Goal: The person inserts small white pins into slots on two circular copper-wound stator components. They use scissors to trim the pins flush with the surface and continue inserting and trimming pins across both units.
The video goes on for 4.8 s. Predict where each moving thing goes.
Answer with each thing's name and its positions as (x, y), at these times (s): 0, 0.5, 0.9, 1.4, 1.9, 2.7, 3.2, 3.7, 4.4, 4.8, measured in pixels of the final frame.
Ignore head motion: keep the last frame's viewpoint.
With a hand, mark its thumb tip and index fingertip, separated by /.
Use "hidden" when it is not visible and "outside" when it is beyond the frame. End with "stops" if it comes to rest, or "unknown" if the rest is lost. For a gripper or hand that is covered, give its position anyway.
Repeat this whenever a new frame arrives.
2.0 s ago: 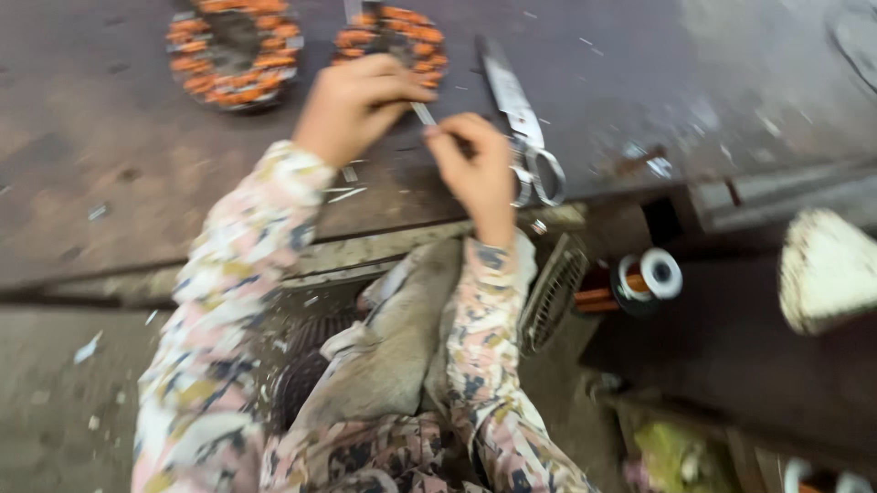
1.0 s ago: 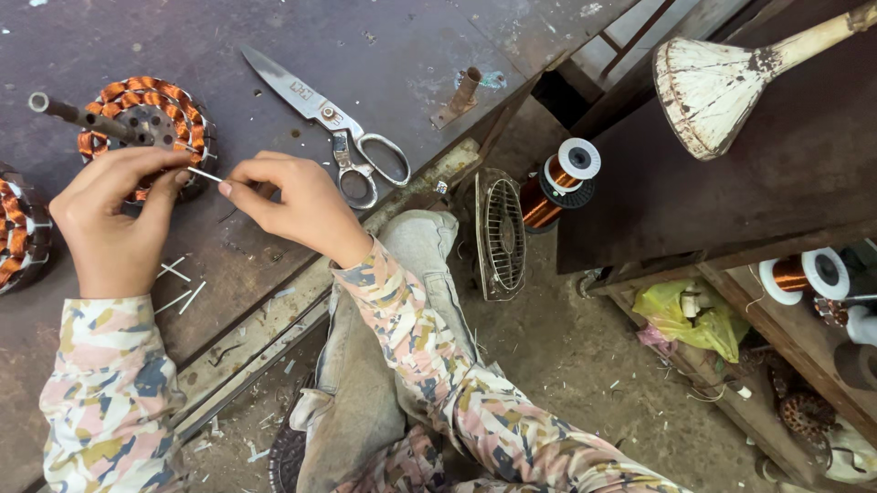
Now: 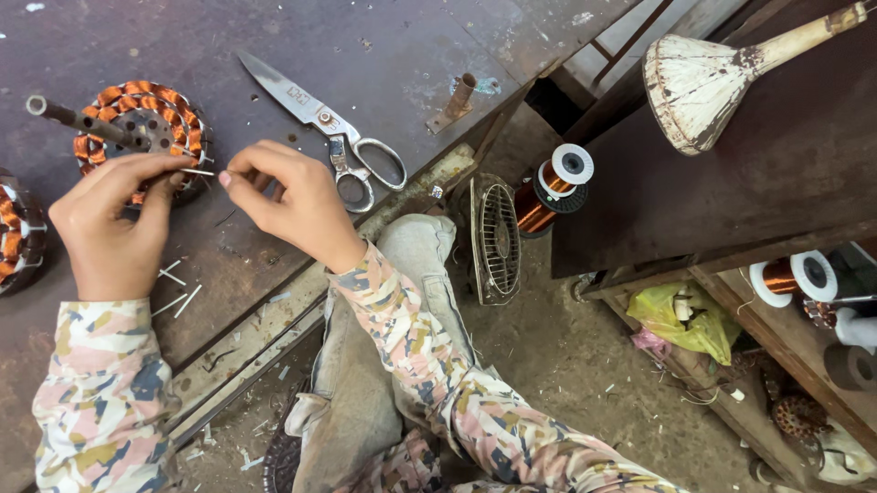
small white pin: (197, 171) (146, 182) (107, 189) (117, 179) hidden hidden hidden hidden (26, 205) (26, 205)
small white pin: (173, 277) (173, 277) (173, 277) (173, 277) (173, 277) (173, 277) (173, 277) (173, 277) (131, 319) (105, 344)
left hand: (171, 172)/(177, 156) (162, 185)/(146, 178) (159, 184)/(136, 170) (128, 170)/(115, 185) (80, 160)/(89, 157) (102, 162)/(119, 162) (27, 174)/(56, 161) outside outside outside
right hand: (225, 177)/(232, 175) (147, 228)/(154, 225) (139, 239)/(148, 238) (148, 238)/(155, 233) (271, 129)/(278, 133) (212, 199)/(194, 166) (211, 211)/(187, 183) (184, 291)/(181, 267) (136, 331)/(136, 319) (110, 366)/(88, 353)

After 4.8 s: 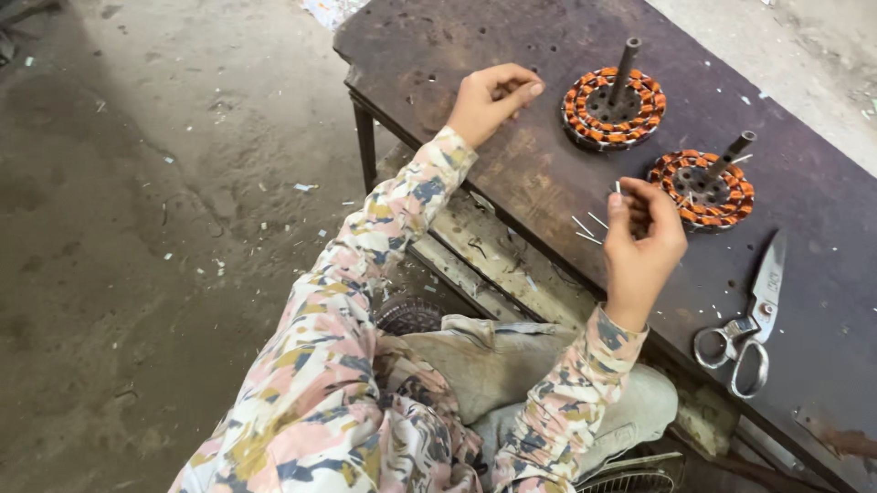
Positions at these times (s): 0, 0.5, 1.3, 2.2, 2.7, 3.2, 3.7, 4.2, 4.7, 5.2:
small white pin: (618, 189) (623, 186) (570, 167) (558, 160) stops
left hand: (535, 90)/(536, 87) (513, 86)/(523, 61) (544, 157)/(554, 145) (546, 161)/(568, 135) (547, 159)/(567, 134) stops
right hand: (615, 195)/(625, 183) (621, 194)/(631, 181) (564, 165)/(579, 166) (568, 162)/(578, 167) (574, 163)/(583, 168) (571, 162)/(581, 171) (561, 162)/(571, 171) (567, 164)/(576, 170) stops

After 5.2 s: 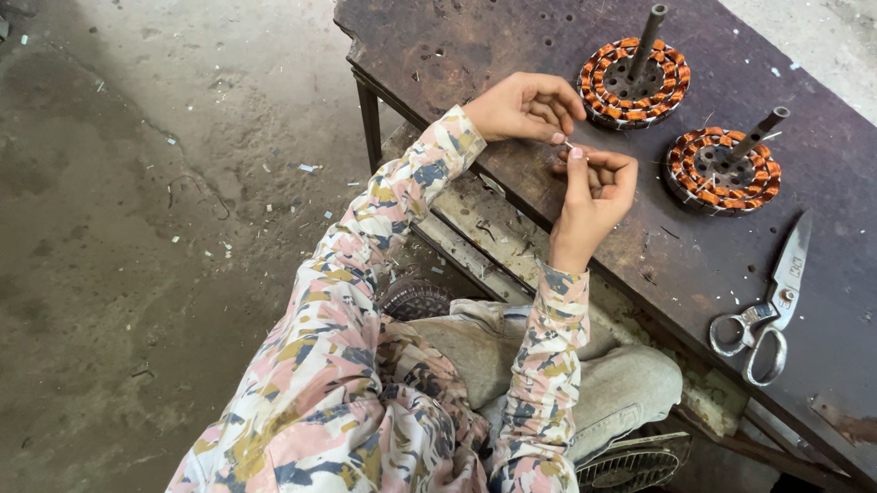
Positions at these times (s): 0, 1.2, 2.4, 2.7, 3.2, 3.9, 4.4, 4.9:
small white pin: (569, 145) (570, 151) (570, 165) (570, 166) (569, 172) (579, 177) stops
left hand: (557, 139)/(578, 115) (556, 137)/(575, 114) (556, 143)/(574, 123) (553, 146)/(569, 128) (553, 149)/(566, 135) stops
right hand: (580, 150)/(592, 158) (572, 153)/(589, 162) (561, 150)/(567, 149) (561, 150)/(566, 151) (560, 158)/(568, 163) (570, 159)/(576, 167) stops

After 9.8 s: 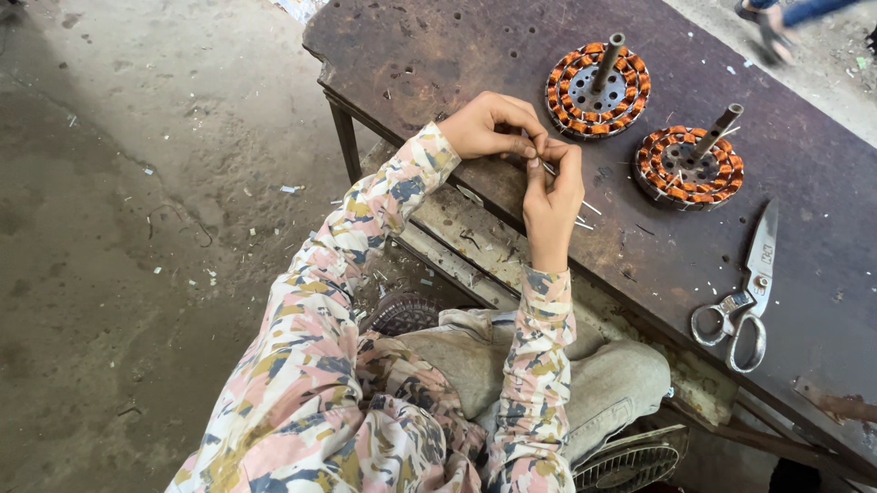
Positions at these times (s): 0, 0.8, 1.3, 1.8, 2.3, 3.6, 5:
small white pin: (548, 167) (538, 171) (536, 173) (532, 173) (533, 177) hidden (657, 241)
left hand: (531, 155)/(537, 147) (522, 158)/(529, 150) (520, 160)/(529, 151) (517, 158)/(528, 150) (517, 155)/(529, 149) (605, 89)/(611, 61) unknown
right hand: (535, 155)/(542, 157) (528, 159)/(533, 159) (526, 162)/(532, 160) (526, 163)/(532, 161) (529, 165)/(536, 162) (553, 185)/(560, 177) (650, 224)/(669, 213)

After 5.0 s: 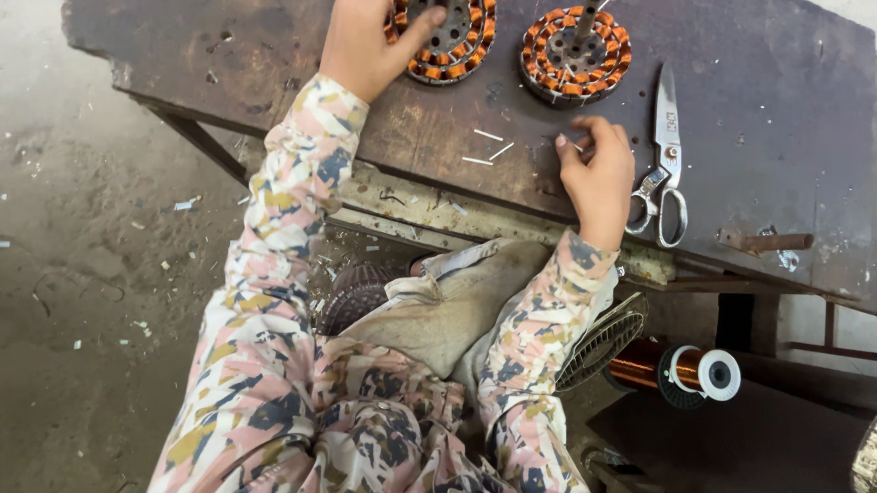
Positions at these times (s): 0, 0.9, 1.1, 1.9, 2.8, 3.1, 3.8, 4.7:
small white pin: (575, 147) (562, 135) stops
copper-wound stator with shaft: hidden (439, 22) (439, 22) (439, 22) (446, 39) (457, 58) (461, 83) (451, 87)
right hand: (563, 137)/(579, 120) (456, 107)/(462, 117) (450, 105)/(438, 125) (522, 80)/(499, 96) (457, 108)/(457, 131) (442, 163)/(455, 164) (459, 204)/(451, 201) (458, 186)/(460, 184)

